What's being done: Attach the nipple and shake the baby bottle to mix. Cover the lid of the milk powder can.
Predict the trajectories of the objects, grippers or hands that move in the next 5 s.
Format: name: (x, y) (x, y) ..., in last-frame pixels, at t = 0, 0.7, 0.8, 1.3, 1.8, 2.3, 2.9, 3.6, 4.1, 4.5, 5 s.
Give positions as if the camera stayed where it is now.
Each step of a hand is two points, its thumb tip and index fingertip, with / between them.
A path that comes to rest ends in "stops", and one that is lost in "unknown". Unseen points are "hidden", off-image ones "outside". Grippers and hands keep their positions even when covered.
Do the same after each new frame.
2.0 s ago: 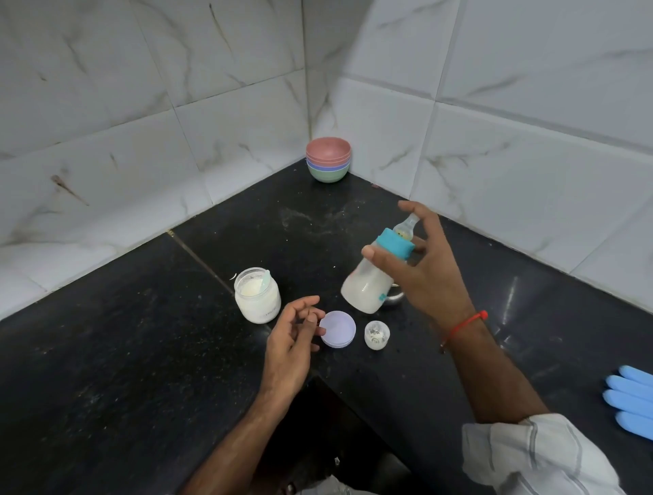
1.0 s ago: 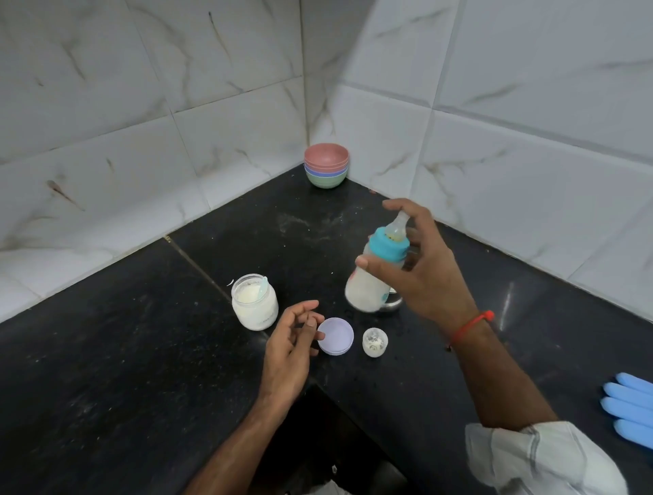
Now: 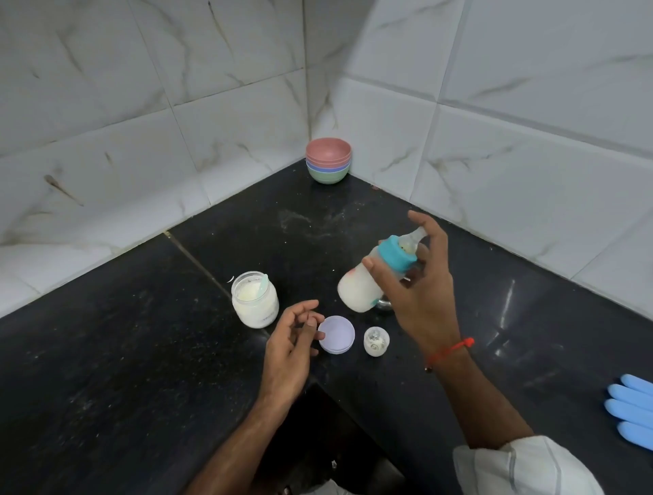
baby bottle with blue collar: (375, 274) (350, 284) (362, 260) (363, 287) (376, 253) (348, 292) (330, 271) (318, 261) stops
left hand: (309, 320)/(317, 302) (316, 313)/(326, 298) (315, 315)/(324, 299) (318, 321)/(325, 302) (311, 327)/(315, 305) (301, 330)/(306, 308) (274, 330)/(279, 311) (243, 325)/(245, 309) (250, 308)/(244, 288) (271, 309)/(223, 282) (273, 313)/(235, 285)
right hand: (366, 263)/(404, 218) (330, 285)/(360, 227) (340, 270)/(387, 217) (338, 284)/(364, 227) (354, 259)/(405, 205) (334, 282)/(355, 234) (314, 264)/(327, 228) (306, 260)/(315, 225) (311, 260)/(318, 217) (349, 333)/(353, 292) (329, 355)/(326, 309)

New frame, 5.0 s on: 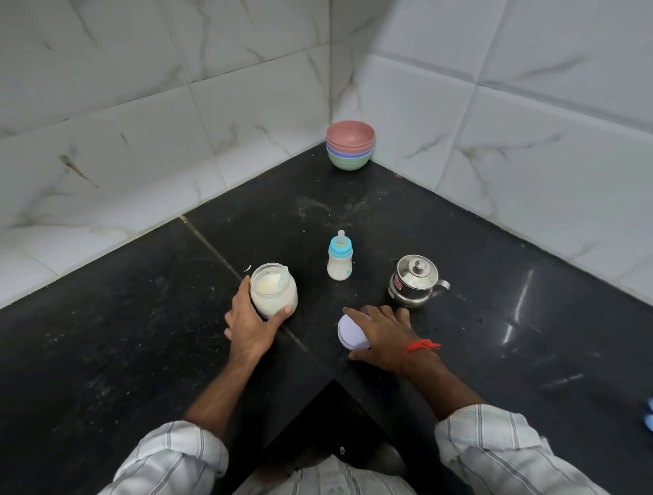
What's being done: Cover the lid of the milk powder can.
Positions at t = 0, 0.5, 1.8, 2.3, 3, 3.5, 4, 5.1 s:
glass jar of milk powder: (273, 292) (285, 300) (291, 310) (293, 309) (293, 311) (293, 313) (295, 288) (300, 283)
round lavender jar lid: (355, 332) (351, 329) (289, 295) (290, 296) (291, 298) (291, 300) (303, 269) (298, 270)
left hand: (293, 307)/(253, 276) (304, 315)/(264, 290) (312, 323)/(277, 288) (314, 326)/(278, 290) (311, 325)/(279, 286) (315, 328)/(281, 289) (314, 316)/(285, 255) (321, 298)/(281, 265)
right hand: (349, 353)/(347, 305) (341, 348)/(333, 301) (288, 319)/(287, 276) (298, 320)/(284, 276) (282, 271)/(316, 279) (290, 327)/(280, 286) (286, 286)/(279, 244) (328, 292)/(323, 275)

